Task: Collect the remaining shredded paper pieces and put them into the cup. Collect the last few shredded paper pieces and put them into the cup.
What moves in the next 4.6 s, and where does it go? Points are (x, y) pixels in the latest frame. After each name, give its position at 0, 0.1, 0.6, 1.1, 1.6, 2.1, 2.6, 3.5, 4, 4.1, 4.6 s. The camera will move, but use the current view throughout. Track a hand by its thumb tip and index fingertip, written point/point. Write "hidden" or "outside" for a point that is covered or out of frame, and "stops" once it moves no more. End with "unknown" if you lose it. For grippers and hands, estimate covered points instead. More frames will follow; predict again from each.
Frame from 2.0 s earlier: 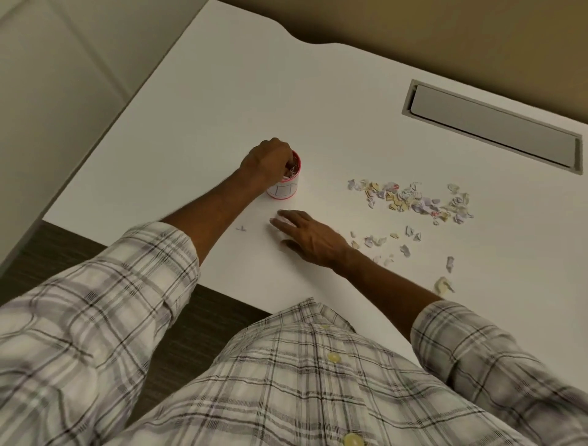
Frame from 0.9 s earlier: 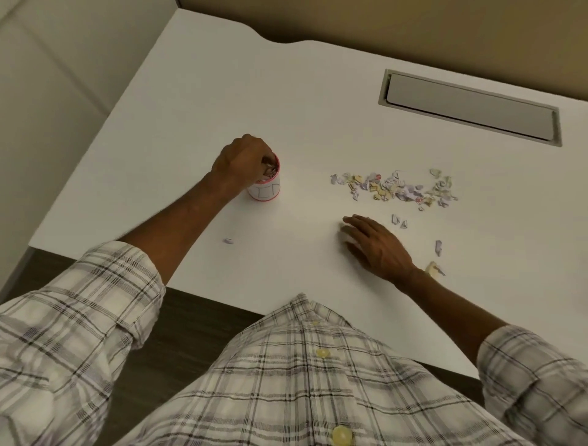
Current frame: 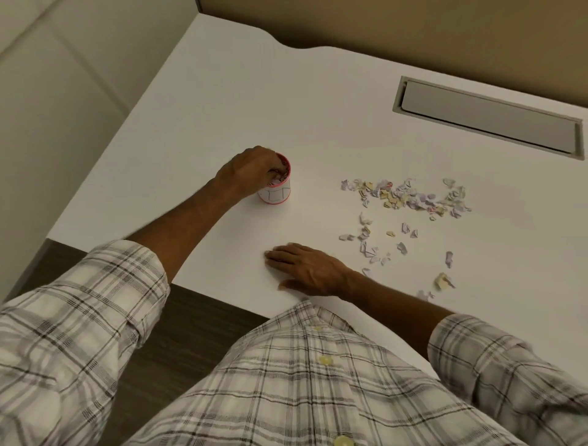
bunch of shredded paper: (375, 242) (375, 242) (368, 238) (401, 247) (398, 244) (434, 266) (415, 270) hidden hidden hidden (417, 261)
left hand: (272, 175)/(276, 175) (272, 176)/(279, 176) (276, 177)/(280, 171) (304, 167)/(305, 165) (381, 280)/(384, 240) (401, 267)/(409, 234) (379, 264)/(381, 253) (379, 255)/(375, 258) (357, 208)/(361, 203) (333, 179)/(334, 173) (278, 174)/(279, 167)
right hand: (280, 283)/(269, 257) (299, 284)/(290, 263) (358, 253)/(356, 242) (418, 303)/(451, 268) (399, 253)/(410, 229) (434, 286)/(456, 253) (418, 278)/(415, 265) (434, 303)/(422, 279) (435, 299)/(422, 278) (433, 295)/(422, 278) (417, 263)/(412, 256)

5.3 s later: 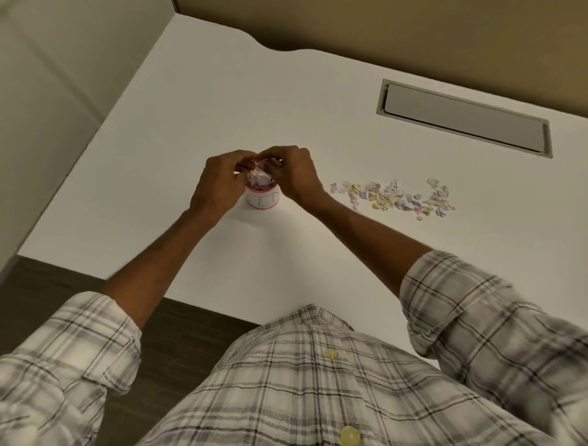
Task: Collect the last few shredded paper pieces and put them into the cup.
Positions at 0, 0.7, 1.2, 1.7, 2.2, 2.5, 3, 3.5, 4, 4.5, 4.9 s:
bunch of shredded paper: (366, 193) (366, 193) (366, 193) (366, 193) (366, 193) (363, 194) (374, 206) (350, 225) (356, 219) (360, 222) (343, 226)
bunch of shredded paper: (425, 201) (425, 201) (425, 201) (425, 201) (425, 201) (406, 206) (431, 247) (409, 243) (432, 258) (432, 258) (440, 251)
left hand: (246, 175)/(254, 156) (256, 172)/(255, 157) (265, 179)/(266, 174) (307, 161)/(311, 159) (360, 230)/(360, 221) (373, 224)/(355, 182) (389, 221)/(391, 207) (356, 229)/(358, 217) (384, 230)/(360, 185) (361, 221)/(367, 217) (348, 204)/(343, 187)
right hand: (267, 163)/(261, 158) (276, 174)/(274, 171) (339, 220)/(339, 214) (408, 279)/(398, 261) (416, 233)/(450, 185) (402, 225)/(409, 201) (427, 250)/(427, 236) (407, 239)/(411, 240) (384, 213)/(388, 190) (452, 227)/(461, 212) (416, 251)/(409, 237)

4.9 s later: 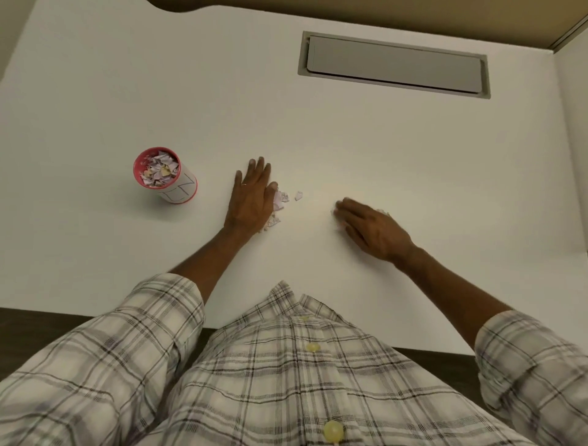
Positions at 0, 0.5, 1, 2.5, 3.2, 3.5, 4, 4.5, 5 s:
bunch of shredded paper: (277, 207) (296, 200) (294, 219) (287, 222) (284, 222) (275, 211) (160, 168) stops
bunch of shredded paper: (372, 219) (364, 227) (357, 234) (352, 243) (345, 241) (343, 242) (348, 220) (339, 218) (325, 219)
left hand: (270, 183)/(265, 165) (304, 220)/(307, 194) (302, 222)/(301, 208) (300, 251)/(302, 225) (282, 225)/(284, 225) (268, 212)/(278, 211) (152, 169)/(162, 160) (165, 173)/(167, 161) (151, 167)/(158, 159)
right hand: (346, 224)/(340, 209) (349, 236)/(344, 226) (345, 246)/(368, 206) (368, 268)/(348, 243) (360, 255)/(347, 243) (354, 244)/(345, 241) (345, 216)/(344, 211) (336, 216)/(335, 209) (319, 216)/(319, 209)

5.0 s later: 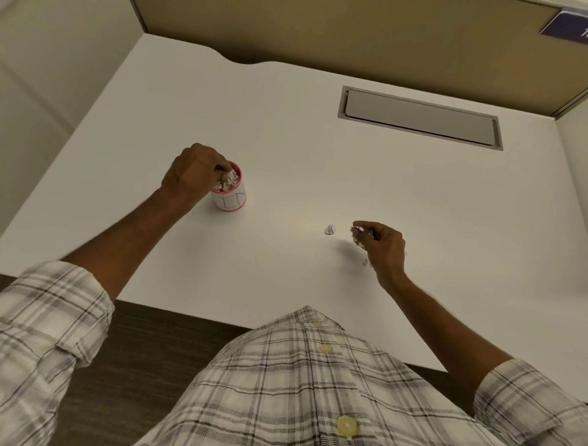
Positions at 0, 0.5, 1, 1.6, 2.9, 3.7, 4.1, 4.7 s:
bunch of shredded paper: (359, 235) (326, 219) (229, 171) (214, 175) (228, 177) stops
few small paper scraps: hidden (373, 252) (373, 252) (373, 252) (373, 252) (362, 251) (357, 250) (355, 256)
left hand: (222, 173)/(227, 168) (223, 173)/(227, 169) (196, 174)/(198, 158) (213, 181)/(208, 166) (232, 186)/(238, 181) (253, 186)/(241, 181) (230, 173)/(228, 171) (311, 225)/(316, 216)
right hand: (357, 230)/(357, 225) (325, 215)/(323, 209) (235, 164)/(230, 161) (219, 180)/(216, 147) (387, 251)/(391, 241) (319, 247)/(318, 233) (367, 241)/(367, 233) (363, 270)/(361, 261)

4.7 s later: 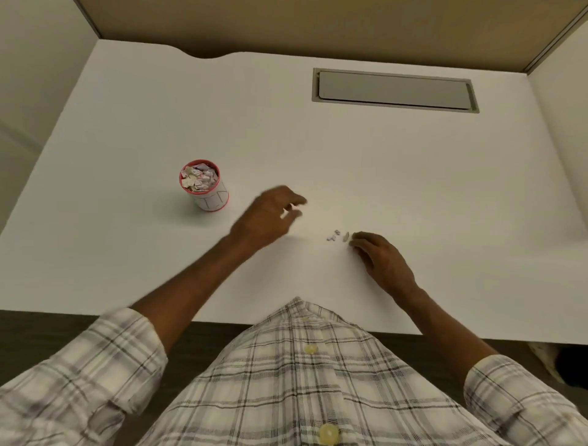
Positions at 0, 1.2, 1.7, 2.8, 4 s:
few small paper scraps: (345, 237) (371, 248) (369, 248) (399, 248) (197, 156)
left hand: (298, 213)/(302, 204) (318, 241)/(321, 239) (315, 248)/(319, 244) (359, 240)/(366, 242) (181, 160)/(181, 150)
right hand: (357, 251)/(353, 242) (398, 275)/(372, 255) (373, 262)/(372, 262) (406, 250)/(406, 253) (216, 153)/(203, 150)

